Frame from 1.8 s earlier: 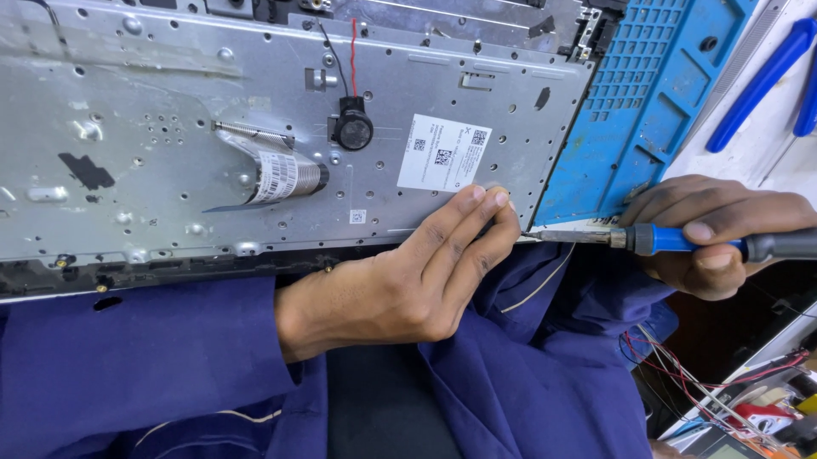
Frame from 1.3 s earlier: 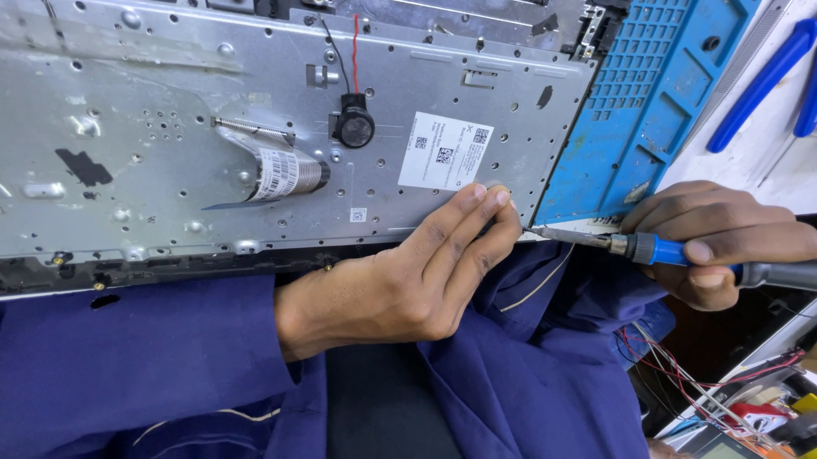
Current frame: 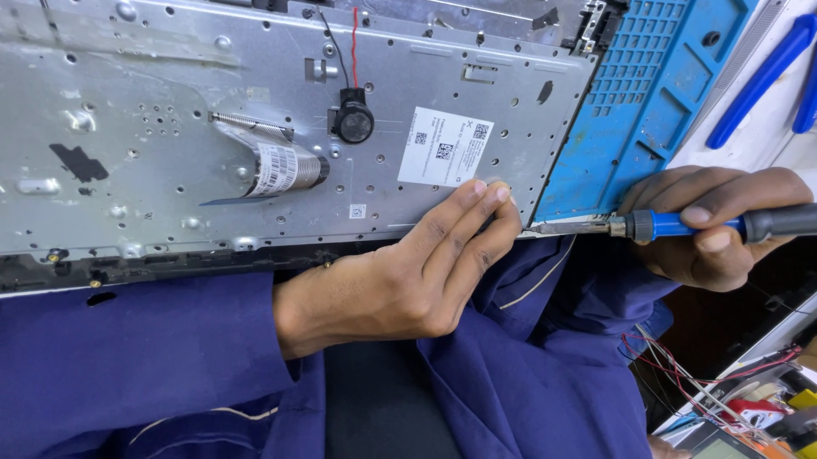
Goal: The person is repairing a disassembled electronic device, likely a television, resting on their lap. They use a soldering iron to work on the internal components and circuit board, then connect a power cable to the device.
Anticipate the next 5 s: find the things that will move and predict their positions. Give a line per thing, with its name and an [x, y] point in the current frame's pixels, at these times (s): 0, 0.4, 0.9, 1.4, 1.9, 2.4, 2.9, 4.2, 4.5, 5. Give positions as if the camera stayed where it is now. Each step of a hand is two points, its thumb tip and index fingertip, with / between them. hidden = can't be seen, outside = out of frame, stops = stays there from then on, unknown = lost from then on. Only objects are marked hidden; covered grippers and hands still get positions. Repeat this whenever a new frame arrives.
blue and black soldering iron: [725, 224] [745, 225] [760, 211] [806, 235] [799, 242] [776, 260] [710, 238] [678, 236] [680, 235] [687, 236]
left hand: [486, 237]/[517, 202] [486, 240]/[517, 202] [484, 237]/[507, 194] [479, 247]/[505, 217] [490, 286]/[509, 236] [513, 269]/[519, 246] [505, 240]/[513, 218] [505, 229]/[519, 209] [504, 230]/[515, 209] [502, 248]/[517, 226]
right hand: [704, 239]/[699, 219] [730, 233]/[723, 220] [744, 217]/[725, 204] [803, 221]/[803, 208] [798, 223]/[813, 214] [756, 246]/[763, 220] [701, 237]/[692, 224] [680, 240]/[665, 229] [686, 239]/[667, 222] [675, 231]/[674, 216]

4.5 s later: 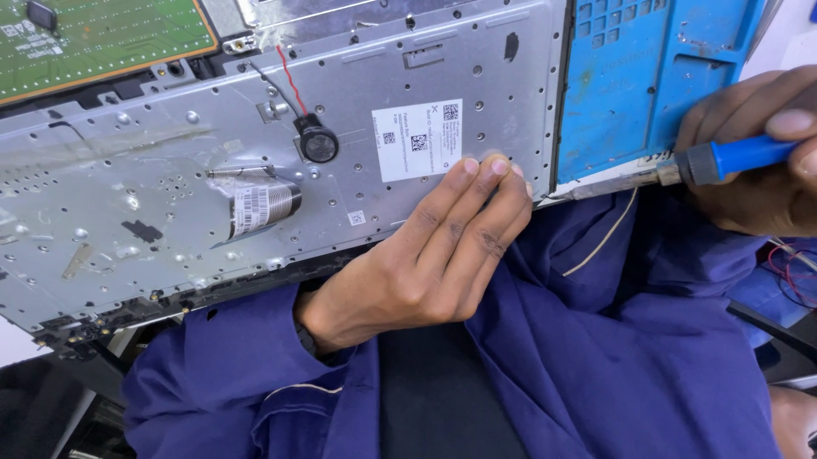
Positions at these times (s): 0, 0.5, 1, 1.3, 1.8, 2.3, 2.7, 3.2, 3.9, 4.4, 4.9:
blue and black soldering iron: [792, 148] [785, 149] [779, 149] [768, 153] [771, 154] [775, 149] [780, 155] outside outside stops
left hand: [515, 197]/[523, 171] [518, 216]/[528, 189] [516, 215]/[525, 188] [515, 217]/[527, 189] [512, 219]/[525, 189] [512, 215]/[520, 186] [511, 211]/[521, 186] [495, 257]/[522, 212] [493, 249]/[524, 202] [503, 248]/[537, 204] [515, 237]/[529, 208]
right hand: [806, 151]/[772, 133] [772, 147]/[772, 125] [763, 158]/[757, 132] [755, 158]/[749, 131] [758, 158]/[751, 135] [767, 155]/[747, 133] [779, 152]/[761, 137] outside [560, 235]/[569, 212] [570, 201]/[548, 200] [598, 245]/[624, 249]

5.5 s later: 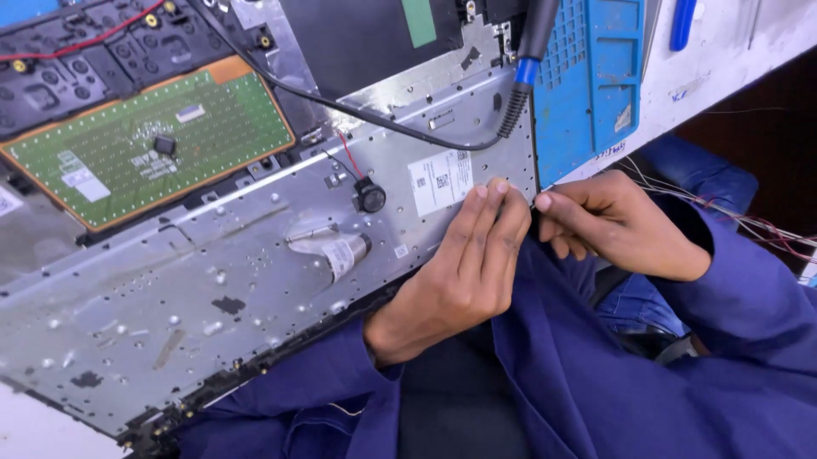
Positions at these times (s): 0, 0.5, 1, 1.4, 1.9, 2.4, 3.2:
left hand: [512, 229]/[528, 191] [502, 211]/[517, 182] [518, 228]/[531, 196] [515, 234]/[526, 208] [542, 315]/[551, 296] [515, 330]/[533, 302] [558, 446]/[561, 410]
right hand: [537, 203]/[541, 244] [530, 200]/[542, 242] [531, 200]/[545, 245] [600, 166]/[588, 212] [587, 213]/[583, 217] [550, 317]/[533, 286] [550, 423]/[585, 381]

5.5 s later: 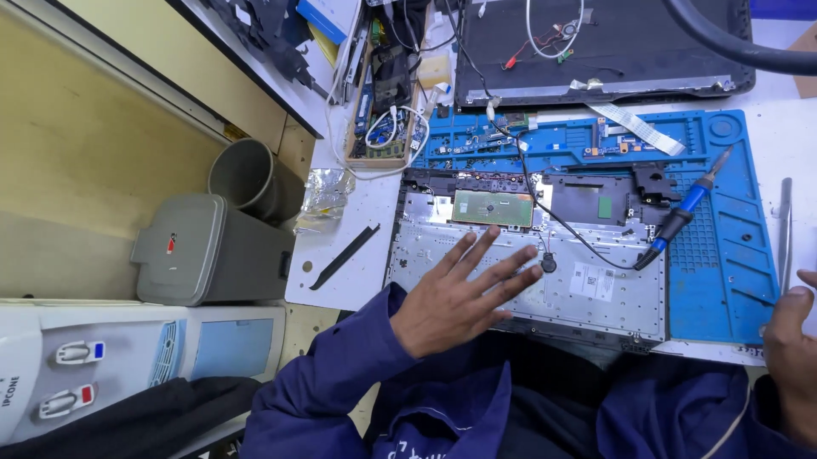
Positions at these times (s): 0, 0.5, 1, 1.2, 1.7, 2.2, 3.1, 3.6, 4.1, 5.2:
blue and black soldering iron: [686, 207] [686, 207] [686, 207] [686, 207] [693, 209] outside outside outside outside outside
left hand: [513, 319]/[540, 271] [520, 400]/[542, 344] [526, 394]/[540, 338] [502, 318]/[538, 310] [492, 318]/[525, 301] [489, 321]/[520, 300] [502, 331]/[517, 295] [508, 333]/[516, 296] [509, 336]/[515, 297] [507, 338]/[513, 302]

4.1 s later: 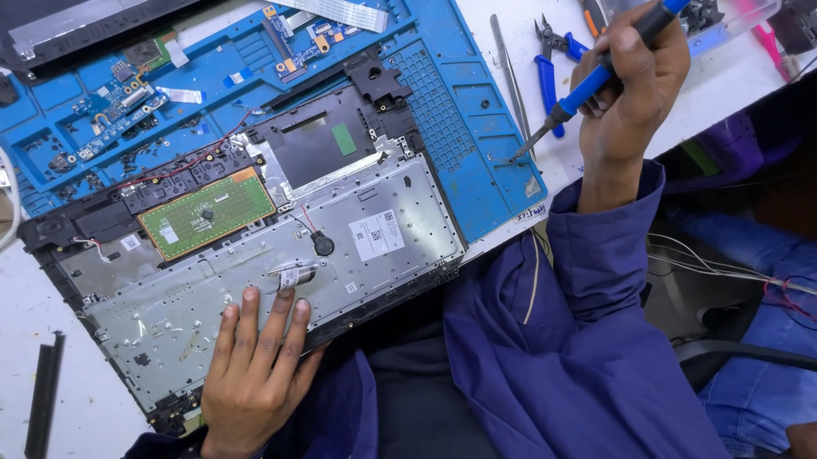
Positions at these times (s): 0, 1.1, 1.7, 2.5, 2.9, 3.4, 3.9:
blue and black soldering iron: [600, 77] [612, 142] [598, 140] [581, 153] [578, 148] [573, 154] [613, 129]
right hand: [625, 32]/[608, 49] [649, 124]/[651, 121] [619, 124]/[637, 116] [603, 138]/[640, 132] [601, 131]/[636, 127] [592, 141]/[630, 136] [641, 123]/[657, 105]

